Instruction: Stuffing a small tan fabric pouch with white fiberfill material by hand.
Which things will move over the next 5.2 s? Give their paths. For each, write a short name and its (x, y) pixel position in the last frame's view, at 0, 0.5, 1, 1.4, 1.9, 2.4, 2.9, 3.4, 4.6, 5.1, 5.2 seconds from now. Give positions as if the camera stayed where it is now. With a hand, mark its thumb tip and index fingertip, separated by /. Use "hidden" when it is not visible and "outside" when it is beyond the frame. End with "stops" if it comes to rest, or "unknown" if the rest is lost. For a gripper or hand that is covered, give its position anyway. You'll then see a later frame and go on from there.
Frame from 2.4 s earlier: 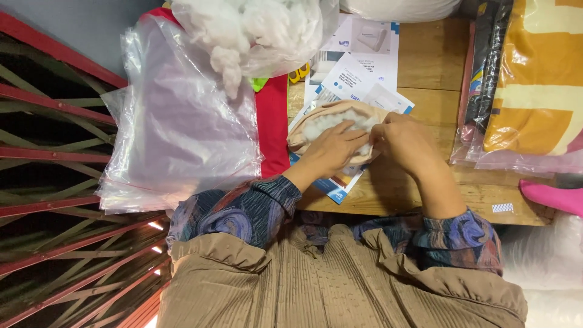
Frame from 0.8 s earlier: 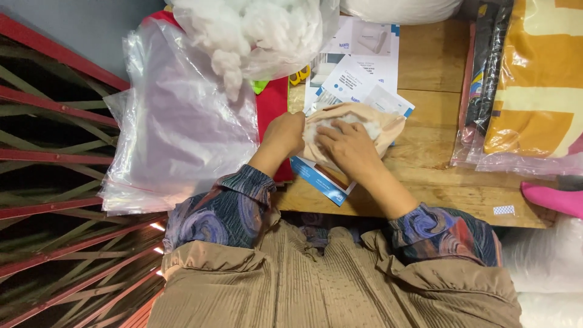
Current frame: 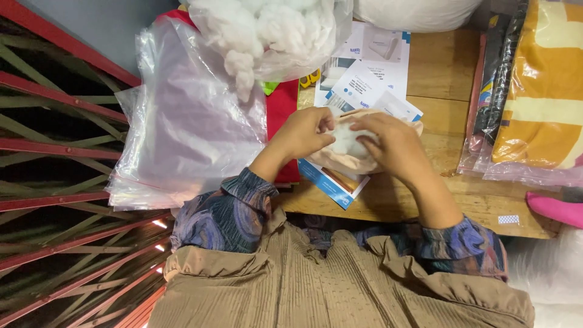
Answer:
tan fabric pouch: (353, 144) (356, 139) (351, 143) (346, 142) (353, 141) (339, 150) (339, 150) (339, 150) (339, 150) (342, 146) (346, 147)
large white fiberfill clump: hidden hidden hidden hidden hidden hidden (299, 36) (347, 110) (338, 78) stops
small white fiberfill tuft: hidden hidden hidden hidden hidden hidden hidden hidden (347, 127) (347, 140) (348, 141)
left hand: (331, 139)/(331, 130) (344, 150)/(345, 146) (333, 141)/(335, 144) (328, 155)/(331, 151) (347, 139)/(348, 132) (278, 59)/(273, 42) (283, 62)/(270, 20) (318, 125)/(319, 112) (334, 125)/(334, 100) (326, 141)/(337, 129) (340, 148)/(343, 125)
right hand: (360, 141)/(353, 131) (362, 146)/(358, 143) (354, 151)/(351, 139) (363, 151)/(362, 143) (362, 139)/(359, 128) (312, 84)/(315, 49) (312, 34)/(306, 21) (378, 111)/(381, 102) (360, 128)/(362, 107) (366, 133)/(358, 110) (362, 136)/(358, 125)

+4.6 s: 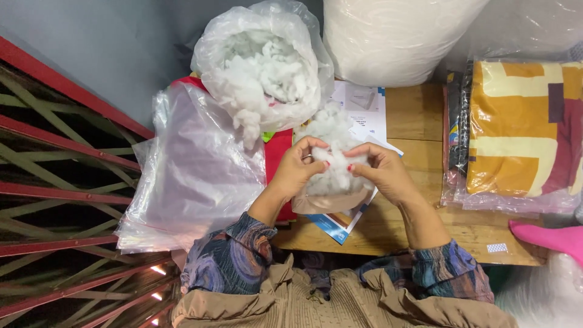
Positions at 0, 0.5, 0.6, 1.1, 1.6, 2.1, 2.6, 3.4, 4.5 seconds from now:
tan fabric pouch: (334, 193) (334, 185) (337, 186) (340, 184) stops
small white fiberfill tuft: (335, 168) (337, 179) (338, 180) (344, 176) (342, 181) hidden hidden hidden hidden
left hand: (324, 167)/(323, 146) (319, 181)/(328, 170) (331, 187)/(332, 166) (325, 179)/(323, 171) (338, 194)/(336, 185) (324, 187)/(325, 189) (321, 186)/(328, 179) (342, 190)/(338, 182) (335, 193)/(335, 191)
right hand: (346, 168)/(346, 151) (353, 172)/(344, 154) (350, 176)/(346, 166) (366, 161)/(361, 152) (351, 184)/(348, 179) (350, 195)/(351, 188) (350, 188)/(337, 176) (351, 188)/(345, 174) (361, 180)/(361, 181)

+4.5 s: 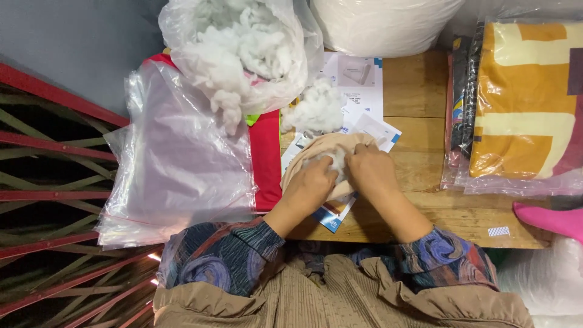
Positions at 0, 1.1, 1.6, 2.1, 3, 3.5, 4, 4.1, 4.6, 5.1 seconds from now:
left hand: (326, 180)/(327, 178) (314, 166)/(313, 159) (311, 165)/(312, 161) (322, 172)/(319, 163) (318, 176)/(317, 177) (328, 179)/(328, 171) (323, 161)/(325, 157) (321, 167)/(321, 151) (321, 176)/(319, 153) (295, 189)/(295, 172)
right hand: (355, 165)/(355, 165) (346, 171)/(342, 154) (332, 174)/(328, 163) (331, 181)/(325, 168) (334, 173)/(331, 171) (344, 173)/(337, 156) (346, 168)/(340, 155) (342, 172)/(338, 154) (342, 171)/(339, 150) (313, 182)/(305, 170)

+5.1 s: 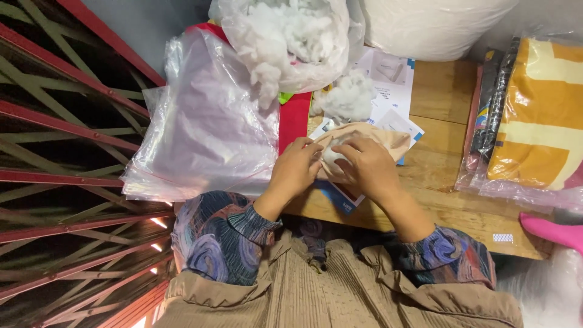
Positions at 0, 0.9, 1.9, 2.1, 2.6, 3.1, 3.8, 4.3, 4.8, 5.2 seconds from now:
left hand: (320, 166)/(321, 150) (315, 159)/(314, 137) (324, 162)/(321, 148) (346, 175)/(344, 138) (318, 166)/(307, 154) (317, 164)/(313, 165) (320, 153)/(322, 139) (368, 181)/(372, 159) (340, 139)/(340, 125) (315, 160)/(318, 142)
right hand: (339, 161)/(334, 148) (351, 162)/(348, 150) (367, 157)/(365, 146) (356, 169)/(353, 140) (346, 163)/(343, 152) (334, 161)/(336, 159) (378, 152)/(371, 137) (400, 151)/(397, 148) (401, 141)/(399, 128) (333, 160)/(331, 156)

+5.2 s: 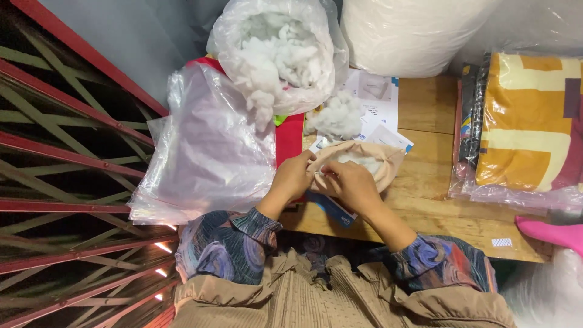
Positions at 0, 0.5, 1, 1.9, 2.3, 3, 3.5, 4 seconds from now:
tan fabric pouch: (355, 168) (359, 169) (355, 171) (348, 173) (359, 205) (354, 186) (355, 184) (360, 190)
left hand: (312, 177)/(314, 160) (322, 173)/(322, 155) (323, 176)/(326, 154) (332, 202)/(337, 152) (325, 196)/(339, 168) (327, 235)/(318, 210) (352, 189)/(346, 165) (339, 193)/(322, 165)
right hand: (329, 177)/(326, 173) (329, 175)/(328, 171) (347, 166)/(346, 160) (368, 186)/(367, 144) (383, 201)/(386, 179) (379, 238)/(379, 214) (358, 176)/(367, 174) (396, 191)/(396, 189)

